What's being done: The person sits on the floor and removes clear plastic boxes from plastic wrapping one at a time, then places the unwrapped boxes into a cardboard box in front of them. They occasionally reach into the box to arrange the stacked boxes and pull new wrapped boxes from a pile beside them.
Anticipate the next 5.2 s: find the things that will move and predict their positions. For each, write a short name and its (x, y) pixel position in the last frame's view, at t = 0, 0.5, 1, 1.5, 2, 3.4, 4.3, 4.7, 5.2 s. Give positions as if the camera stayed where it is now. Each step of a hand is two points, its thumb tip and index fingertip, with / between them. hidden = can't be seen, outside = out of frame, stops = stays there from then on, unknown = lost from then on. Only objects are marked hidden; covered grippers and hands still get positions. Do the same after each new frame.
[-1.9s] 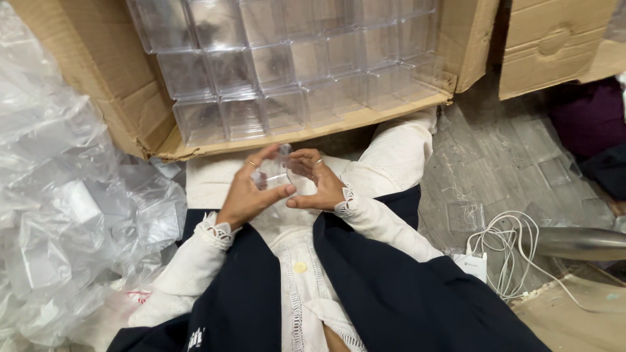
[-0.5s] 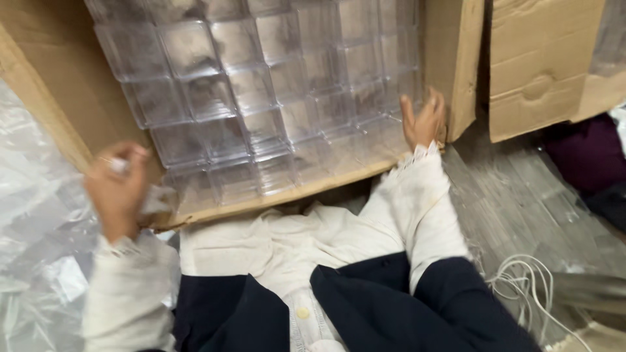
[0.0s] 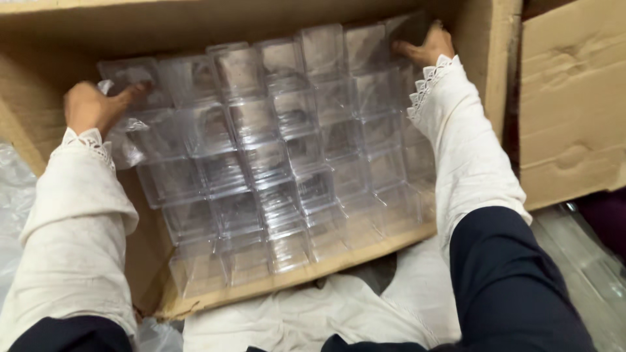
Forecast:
row of clear plastic boxes: (266, 65) (258, 70) (255, 56) (295, 147) (320, 222) (337, 238) stops
clear plastic box: hidden hidden hidden hidden hidden (276, 256) (249, 317) (256, 325) (255, 320)
thin clear plastic bag: (125, 137) (122, 128) (100, 113) (100, 208) (124, 303) (236, 271) (223, 337) outside outside
left hand: (147, 87)/(107, 98) (144, 92)/(116, 98) (121, 74)/(92, 73) (124, 160)/(106, 164) (205, 259)/(165, 262) (264, 257)/(249, 255) (266, 345)/(231, 278) (242, 335)/(242, 282) (261, 329)/(242, 275)
right hand: (391, 45)/(432, 15) (367, 50)/(401, 8) (393, 37)/(408, 16) (469, 132)/(493, 99) (428, 200)/(452, 153) (284, 270)/(303, 251) (273, 345)/(271, 282) outside/(258, 300) (280, 338)/(270, 281)

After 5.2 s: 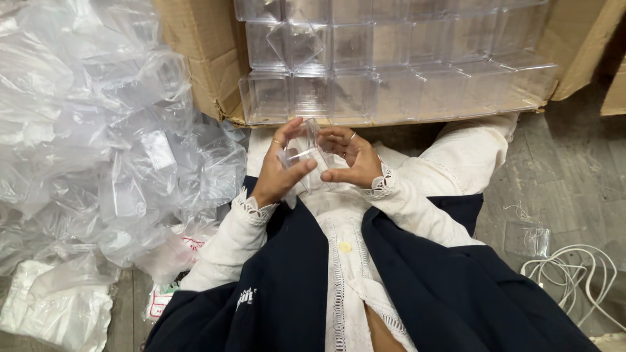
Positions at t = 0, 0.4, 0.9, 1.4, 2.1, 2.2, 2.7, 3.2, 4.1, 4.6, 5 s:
clear plastic box: (307, 154) (313, 128) (306, 114) (313, 102) stops
clear plastic box: hidden hidden hidden hidden (471, 89) (475, 138) (456, 127) (320, 126) (312, 150) (329, 160) (354, 97)
clear square lid: (295, 44) (295, 44) (295, 44) (295, 44) (326, 39) (330, 38) (350, 35) (310, 118) hidden hidden hidden
thin clear plastic bag: (291, 181) (273, 159) (247, 125) (262, 129) (239, 96) (269, 60) (273, 33) (294, 167) (304, 187) (306, 182) (291, 168)
left hand: (311, 163)/(299, 121) (285, 143)/(258, 119) (266, 111)/(245, 101) (278, 113)/(255, 103) (312, 85)/(311, 74) (341, 92)/(336, 78) (356, 48)/(353, 20) (333, 160)/(302, 76) (299, 129)/(319, 128) (317, 162)/(306, 136) (259, 122)/(279, 120)
right hand: (324, 177)/(322, 133) (319, 159)/(314, 123) (314, 140)/(299, 110) (315, 123)/(305, 91) (460, 98)/(464, 85) (474, 145)/(472, 132) (428, 141)/(466, 105) (329, 156)/(340, 110) (327, 182)/(321, 132) (328, 185)/(329, 146) (350, 122)/(343, 91)

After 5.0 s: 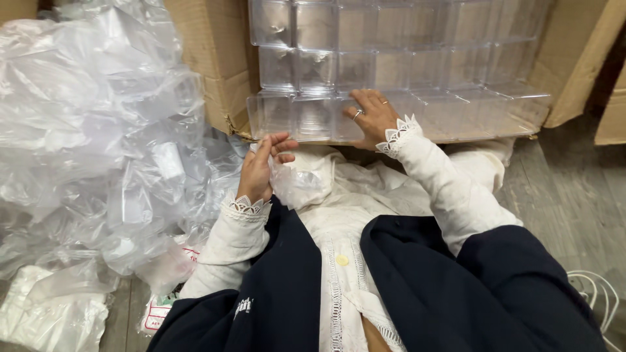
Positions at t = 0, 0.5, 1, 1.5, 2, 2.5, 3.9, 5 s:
thin clear plastic bag: (293, 184) (306, 155) (307, 163) (310, 168) (306, 166) (303, 171) (286, 182) (124, 90)
left hand: (265, 138)/(284, 137) (261, 116)/(287, 106) (302, 138)/(300, 133) (302, 152)/(304, 140) (298, 140)/(291, 154) (299, 146)/(302, 159) (275, 171)/(279, 166) (128, 116)/(115, 97)
right hand: (352, 142)/(347, 112) (313, 170)/(318, 145) (323, 131)/(317, 127) (324, 133)/(321, 130) (322, 142)/(318, 139) (318, 145)/(316, 149) (307, 175)/(299, 167) (278, 156)/(281, 140)

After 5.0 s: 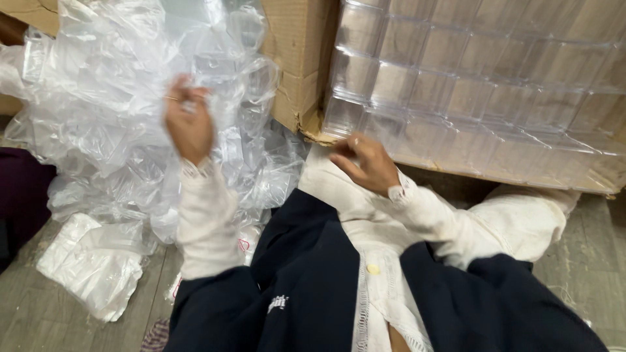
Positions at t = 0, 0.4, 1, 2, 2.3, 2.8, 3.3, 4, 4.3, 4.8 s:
thin clear plastic bag: hidden (315, 153) (340, 133) (360, 173) (352, 184) (351, 182) (334, 171) (285, 128) (181, 56) hidden
pile of bagged clear boxes: (147, 108) (147, 108) (147, 108) (147, 108) (147, 108) (147, 108) (147, 108) (147, 108) (147, 108) (193, 167)
left hand: (199, 94)/(190, 74) (287, 115)/(292, 101) (327, 109)/(333, 110) (362, 148)/(360, 156) (351, 160)/(347, 173) (317, 139)/(319, 138) (322, 129)/(327, 132) (274, 155)/(283, 141) (211, 41)/(186, 73) (207, 258)/(155, 228)
right hand: (330, 160)/(335, 145) (329, 160)/(326, 153) (363, 172)/(360, 174) (383, 150)/(382, 156) (374, 160)/(370, 167) (384, 151)/(383, 147) (374, 145)/(376, 152) (310, 170)/(312, 162) (311, 183)/(311, 171) (306, 195)/(310, 157)

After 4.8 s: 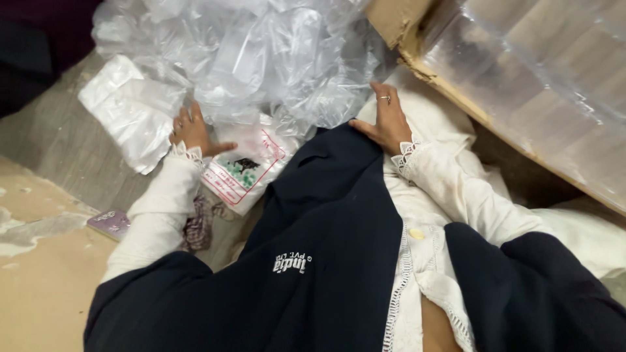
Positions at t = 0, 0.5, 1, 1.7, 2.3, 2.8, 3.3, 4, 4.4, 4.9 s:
pile of bagged clear boxes: (245, 49) (237, 13) outside outside outside outside stops
bagged clear box: hidden hidden hidden hidden (299, 48) (299, 48) (299, 45) (299, 40) (307, 21) outside
left hand: (234, 150)/(191, 101) (268, 139)/(213, 100) (284, 96)/(228, 58) outside (308, 25)/outside (382, 101)/(399, 84) (371, 16)/outside (321, 72)/(281, 53) (307, 36)/(267, 13) outside
right hand: (353, 125)/(374, 85) (335, 138)/(346, 73) (317, 116)/(328, 53) (309, 31)/outside (300, 69)/(307, 18) (344, 141)/(346, 119) (344, 148)/(344, 131) (343, 144)/(343, 131) (350, 142)/(350, 129) (347, 141)/(347, 130)

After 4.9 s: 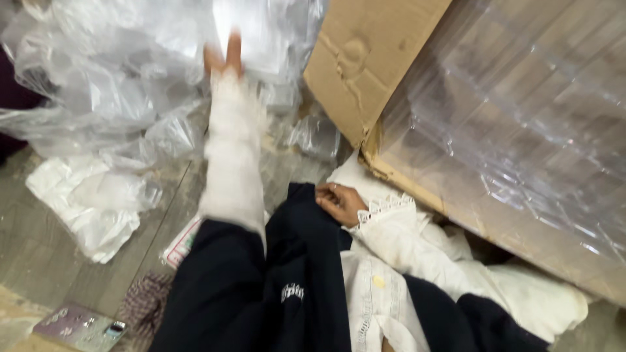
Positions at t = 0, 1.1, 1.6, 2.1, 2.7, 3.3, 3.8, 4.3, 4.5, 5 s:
bagged clear box: (119, 191) (119, 191) (123, 155) (239, 113) (270, 118) (244, 62) hidden hidden hidden hidden
bagged clear box: hidden hidden hidden (123, 165) (123, 165) (123, 165) (123, 165) (123, 165) (131, 159) (283, 150)
bagged clear box: hidden hidden hidden hidden (318, 152) (282, 60) hidden hidden hidden hidden
left hand: (249, 44)/(210, 34) (259, 38)/(207, 6) (154, 150)/(108, 147) (224, 154)/(195, 132) (234, 129)/(205, 120) (258, 86)/(208, 68) outside (211, 165)/(161, 151) (190, 164)/(129, 150) (297, 142)/(287, 128)
right hand: (320, 200)/(319, 189) (326, 195)/(325, 186) (326, 192)/(326, 180) (219, 154)/(206, 122) (310, 155)/(325, 133) (273, 89)/(294, 38) outside (327, 173)/(325, 162) (330, 169)/(329, 158) (311, 163)/(321, 128)

